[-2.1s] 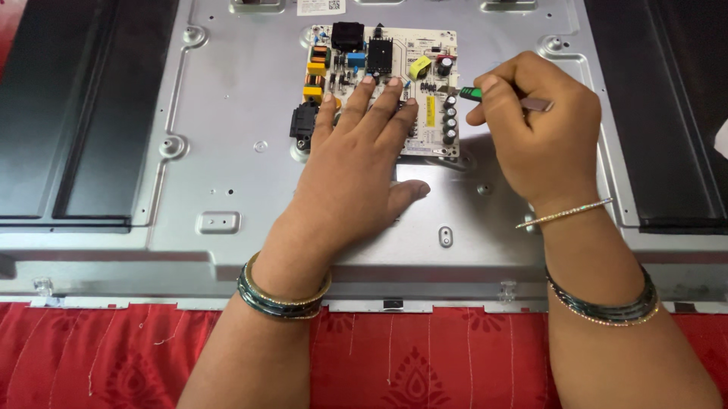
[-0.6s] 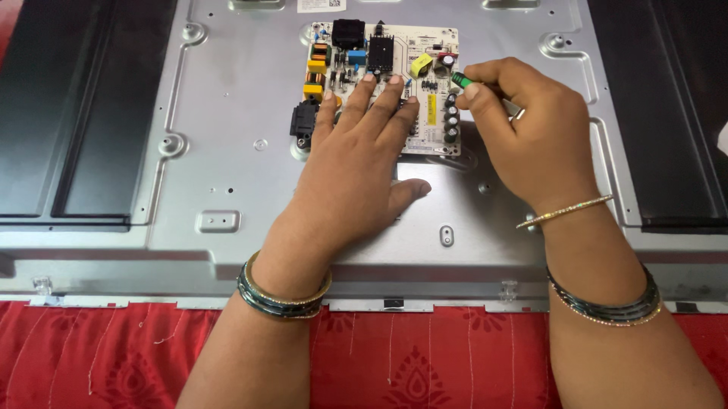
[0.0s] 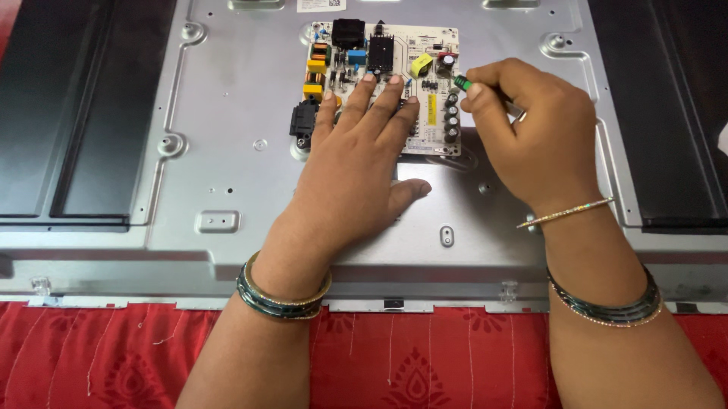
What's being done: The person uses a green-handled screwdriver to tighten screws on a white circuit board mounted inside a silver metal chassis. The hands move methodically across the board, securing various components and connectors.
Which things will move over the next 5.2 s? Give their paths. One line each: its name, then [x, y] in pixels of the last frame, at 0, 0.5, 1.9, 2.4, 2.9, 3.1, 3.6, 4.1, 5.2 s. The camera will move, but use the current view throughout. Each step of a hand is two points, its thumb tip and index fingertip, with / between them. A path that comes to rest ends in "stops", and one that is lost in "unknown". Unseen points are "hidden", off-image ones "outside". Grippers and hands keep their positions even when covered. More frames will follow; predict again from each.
green-handled screwdriver: [468, 85] [471, 86] [455, 96] [445, 106] [448, 115] [448, 114] [450, 103] [446, 110] [485, 69]
right hand: [477, 86]/[476, 79] [483, 86]/[473, 80] [466, 95]/[464, 89] [450, 116]/[442, 97] [446, 131]/[439, 109] [448, 129]/[440, 106] [457, 114]/[448, 91] [456, 125]/[452, 105] [497, 98]/[480, 85]

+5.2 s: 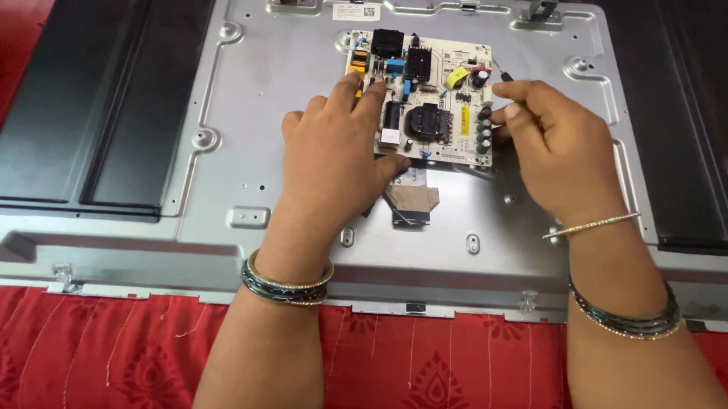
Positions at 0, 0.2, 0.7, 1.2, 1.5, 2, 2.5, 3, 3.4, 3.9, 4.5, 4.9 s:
green-handled screwdriver: [507, 78] [510, 74] [503, 71] [453, 116] [455, 117] [445, 120] [435, 131] [435, 137] [439, 132] [430, 143] [452, 120] [440, 80]
left hand: [400, 166]/[376, 84] [403, 168]/[377, 84] [414, 168]/[382, 90] [416, 173]/[382, 93] [416, 170]/[384, 96] [414, 171]/[384, 95] [414, 171]/[382, 96] [413, 169]/[382, 95] [415, 169]/[383, 95] [411, 169]/[381, 94] stops
right hand: [519, 105]/[502, 93] [518, 97]/[503, 84] [522, 90]/[506, 58] [460, 131]/[461, 113] [462, 133]/[461, 115] [463, 133]/[461, 118] [450, 147]/[449, 129] [435, 158]/[429, 130] [434, 154]/[433, 126] [418, 162]/[423, 130] [448, 136]/[449, 107] [455, 90]/[447, 72]

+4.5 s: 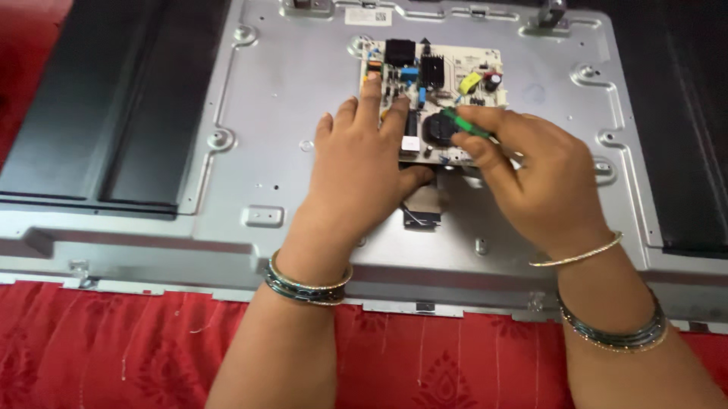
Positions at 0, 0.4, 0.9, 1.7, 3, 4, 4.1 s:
green-handled screwdriver: [466, 125] [457, 87] [440, 96] [437, 104] stops
left hand: [425, 176]/[398, 96] [422, 175]/[394, 96] [410, 169]/[383, 89] [418, 174]/[387, 88] [423, 165]/[389, 87] stops
right hand: [463, 140]/[464, 113] [472, 97]/[463, 79] [451, 100]/[441, 83] [451, 107]/[436, 90] stops

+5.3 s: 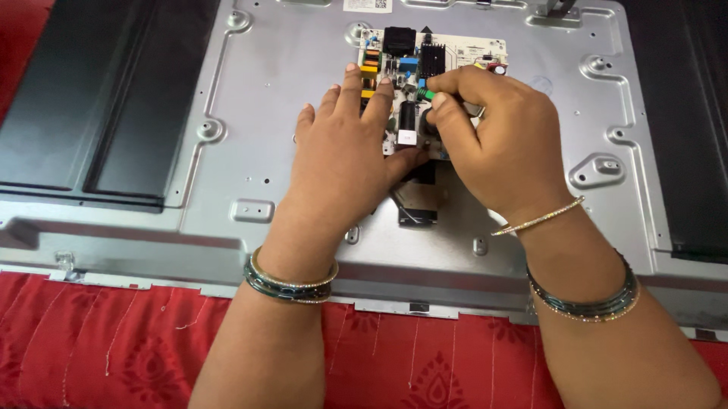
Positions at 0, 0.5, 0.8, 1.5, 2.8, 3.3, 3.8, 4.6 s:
green-handled screwdriver: [430, 95] [430, 96] [442, 83] [431, 95] [421, 104] [424, 106] stops
left hand: [420, 156]/[381, 76] [424, 158]/[383, 79] [420, 157]/[383, 79] [419, 157]/[381, 93] [427, 149]/[385, 86] [425, 151]/[385, 85] stops
right hand: [440, 96]/[432, 88] [435, 102]/[434, 90] [458, 90]/[449, 75] [451, 96]/[434, 90] [429, 111]/[421, 97] [434, 114]/[425, 99] [425, 116]/[421, 100] [426, 118]/[420, 99]

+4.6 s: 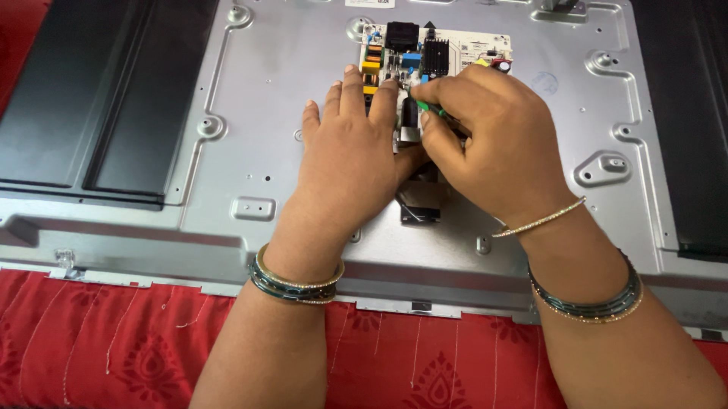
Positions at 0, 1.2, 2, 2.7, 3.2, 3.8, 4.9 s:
left hand: [419, 147]/[384, 78] [415, 142]/[380, 75] [418, 146]/[379, 76] [415, 146]/[381, 82] [414, 147]/[380, 83] [411, 144]/[382, 86] [418, 152]/[369, 71]

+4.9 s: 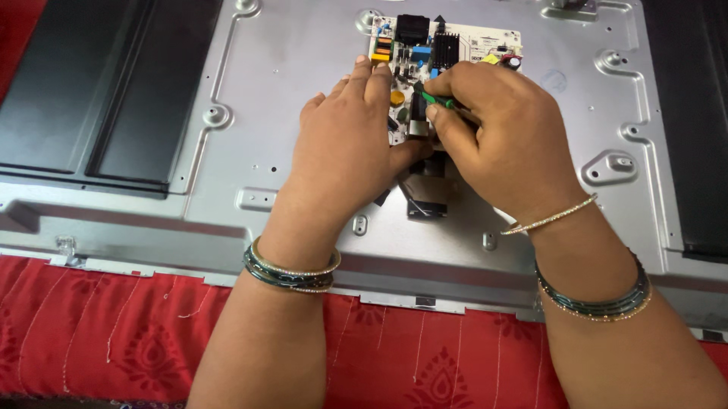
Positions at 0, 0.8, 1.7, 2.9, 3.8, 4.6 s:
green-handled screwdriver: [438, 101] [447, 76] [443, 80] [434, 89] stops
right hand: [435, 110]/[437, 95] [459, 87]/[457, 69] [442, 91]/[443, 71] [433, 105]/[426, 85] [433, 105]/[426, 86] [439, 106]/[433, 84]

